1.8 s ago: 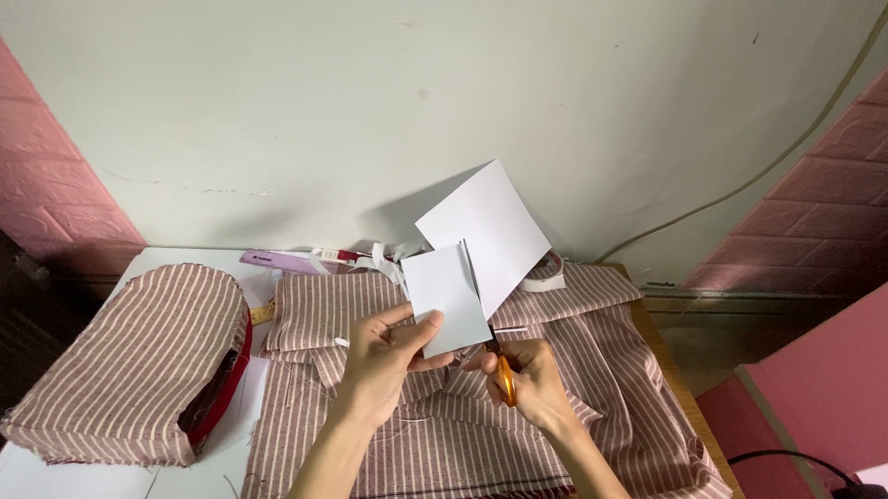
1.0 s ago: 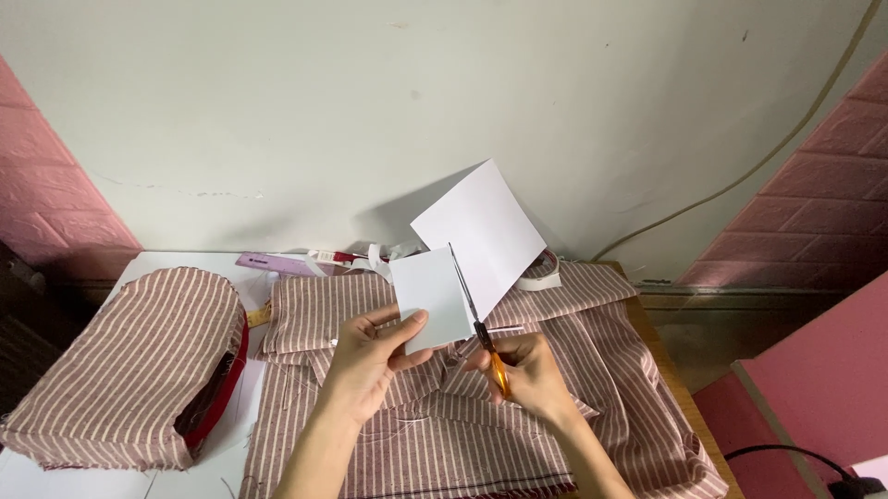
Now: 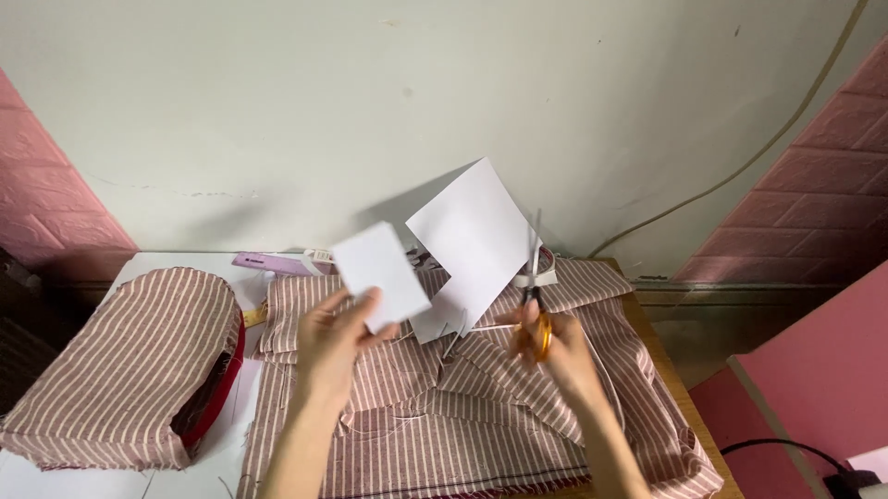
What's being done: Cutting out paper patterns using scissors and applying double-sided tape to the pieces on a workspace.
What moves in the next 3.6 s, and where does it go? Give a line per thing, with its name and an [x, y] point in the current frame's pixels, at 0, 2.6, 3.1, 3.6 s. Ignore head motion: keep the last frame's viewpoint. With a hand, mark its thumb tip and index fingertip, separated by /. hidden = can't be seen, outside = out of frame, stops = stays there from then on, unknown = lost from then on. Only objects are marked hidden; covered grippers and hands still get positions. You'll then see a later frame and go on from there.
small white paper rectangle: [380, 274] hidden hidden [215, 464]
orange-handled scissors: [533, 294] [484, 452] stops
thin white paper trimmings: [486, 328] [418, 319] [363, 274] [329, 261]
right hand: [529, 308]/[498, 325] [425, 320]/[427, 310] [380, 297]/[385, 283] [369, 341]/[390, 342]

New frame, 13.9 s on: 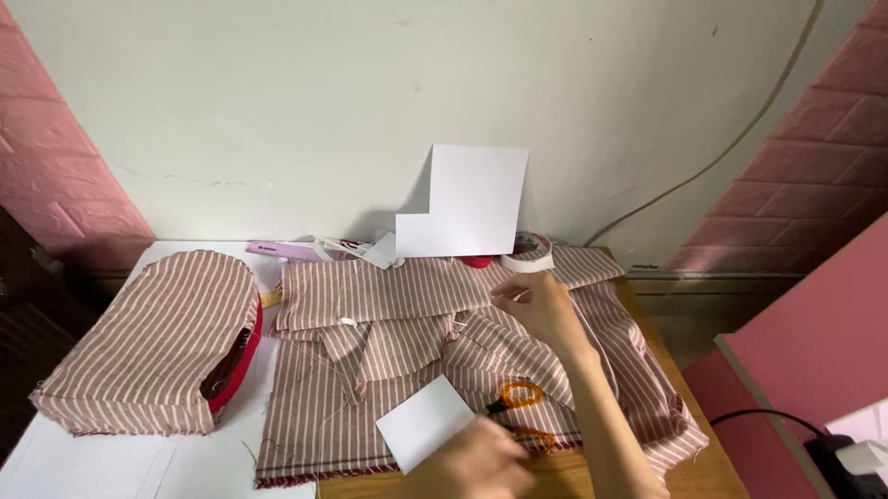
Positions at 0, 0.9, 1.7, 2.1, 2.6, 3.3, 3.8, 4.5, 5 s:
sewing needle with white thread: [490, 295] [399, 278] [303, 301] [319, 317] [376, 264] [485, 269] [524, 227] [452, 297] [817, 232]
left hand: [490, 464]/[487, 450] [293, 324]/[293, 327] [282, 306]/[284, 293] [261, 292]/[282, 283] [369, 269]/[390, 310] [201, 188]/[203, 196] [126, 230]/[147, 222] [460, 320]/[470, 345] [362, 393]/[366, 409]
right hand: [490, 303]/[491, 291] [402, 288]/[396, 287] [311, 295]/[302, 305] [328, 313]/[328, 319] [386, 271]/[382, 269] [493, 268]/[473, 277] [546, 234]/[533, 237] [469, 314]/[457, 292] [831, 201]/[827, 199]

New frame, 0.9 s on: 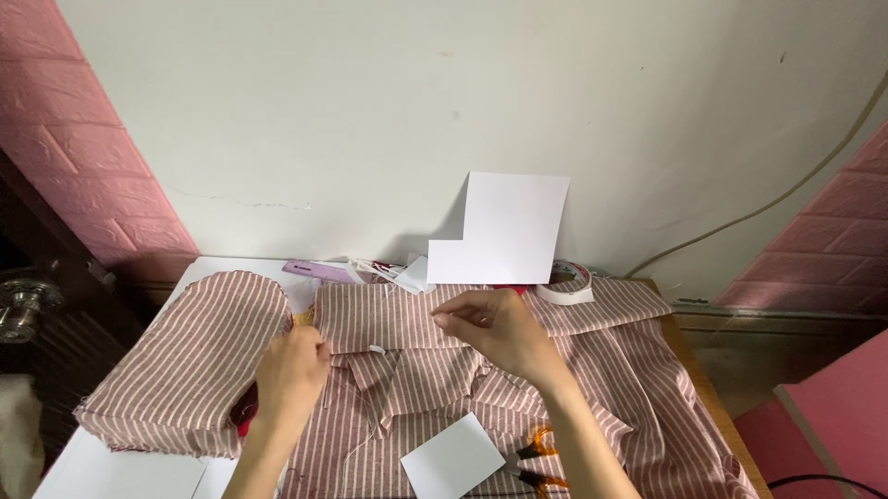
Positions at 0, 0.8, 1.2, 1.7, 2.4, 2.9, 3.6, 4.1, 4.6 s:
sewing needle with white thread: [433, 315] [336, 329] [351, 347] [411, 300] [523, 309] [567, 271] [490, 345] outside outside
left hand: [325, 351]/[325, 354] [315, 334]/[318, 321] [296, 317]/[316, 308] [403, 305]/[423, 346] [245, 219]/[247, 227] [176, 261]/[194, 255] [497, 370]/[508, 396] [392, 432]/[394, 448] [396, 439]/[388, 386]
right hand: [436, 326]/[429, 323] [344, 324]/[335, 334] [360, 344]/[359, 349] [421, 308]/[417, 305] [531, 309]/[510, 316] [591, 278]/[577, 279] [509, 366]/[497, 342] outside outside

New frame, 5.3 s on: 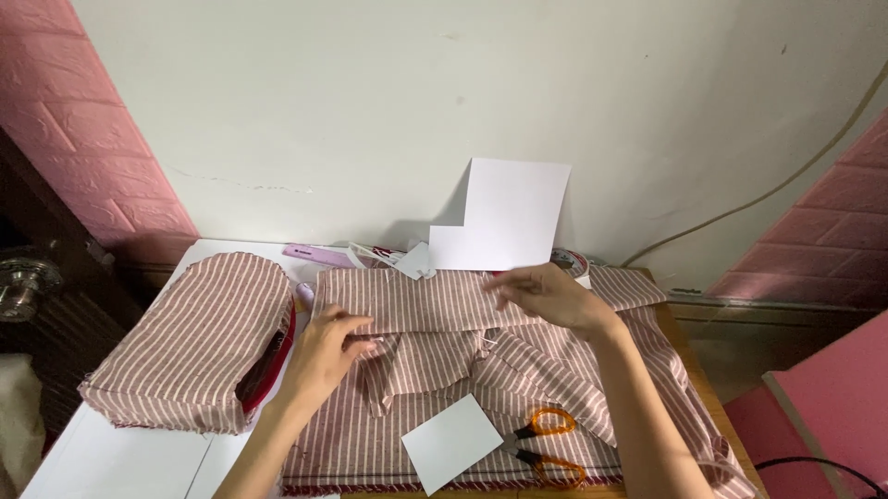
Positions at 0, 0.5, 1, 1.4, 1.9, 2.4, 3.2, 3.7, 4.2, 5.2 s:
orange-handled scissors: [524, 445] [524, 445] [524, 445] [524, 445] [524, 445] [524, 445] [524, 445] [524, 445] [524, 445] [634, 459]
white thread spool with yellow ends: [304, 294] [311, 274] [318, 255] [376, 256] [396, 256] [408, 269] hidden hidden [297, 273] [297, 273]
sewing needle with white thread: [486, 284] [441, 263] [461, 265] [426, 272] [407, 289] [415, 295] hidden hidden hidden hidden
left hand: [369, 342]/[373, 332] [307, 293]/[321, 289] [313, 265]/[319, 257] [368, 253]/[383, 259] [390, 250]/[404, 254] [398, 265]/[408, 273] [295, 258]/[289, 251] [333, 223]/[338, 226] [429, 334]/[420, 332] [458, 479]/[431, 414]
right hand: [506, 297]/[489, 287] [452, 268]/[442, 269] [474, 274]/[463, 271] [433, 286]/[429, 280] [410, 303]/[410, 296] [410, 301]/[436, 286] [461, 479]/[430, 460] [287, 455]/[230, 422] unknown

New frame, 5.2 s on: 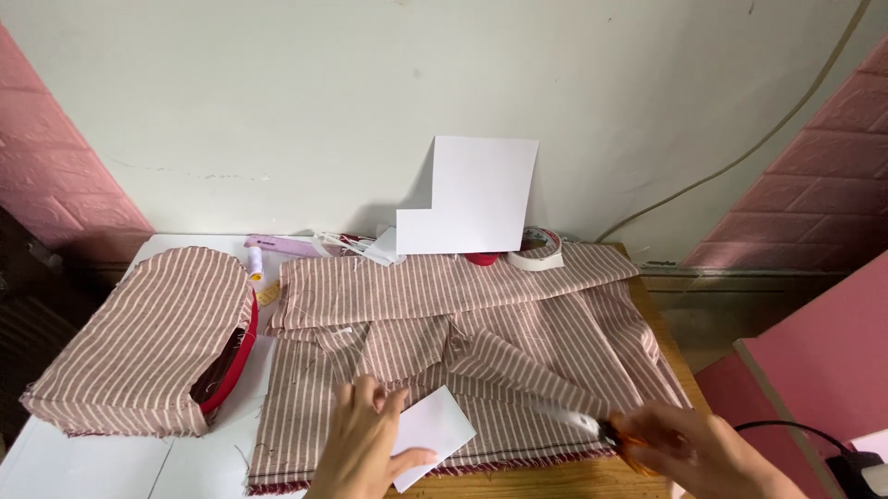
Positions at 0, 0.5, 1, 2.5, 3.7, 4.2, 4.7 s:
small white paper rectangle: [427, 437] [435, 432] [431, 414] stops
orange-handled scissors: [599, 428] [533, 424] [518, 391] [518, 391] [518, 391] [518, 391] hidden
large L-shaped white paper sheet: [475, 200] [475, 200] [475, 200] [496, 220] [438, 210] stops
roll of white double-sided tape: [536, 249] [536, 249] [536, 249] [638, 233] [488, 315] [406, 310] [410, 325]
left hand: [431, 458]/[402, 396] [431, 456]/[417, 410] [429, 405]/[441, 384] [483, 311]/[495, 283] [480, 347]/[475, 295] [405, 363]/[400, 344] [409, 386]/[409, 355]
right hand: [627, 452]/[618, 439] [560, 451]/[557, 436] [560, 294]/[564, 277] [640, 239]/[658, 235] [534, 317]/[519, 315] [519, 310]/[514, 254] [455, 357]/[459, 296]

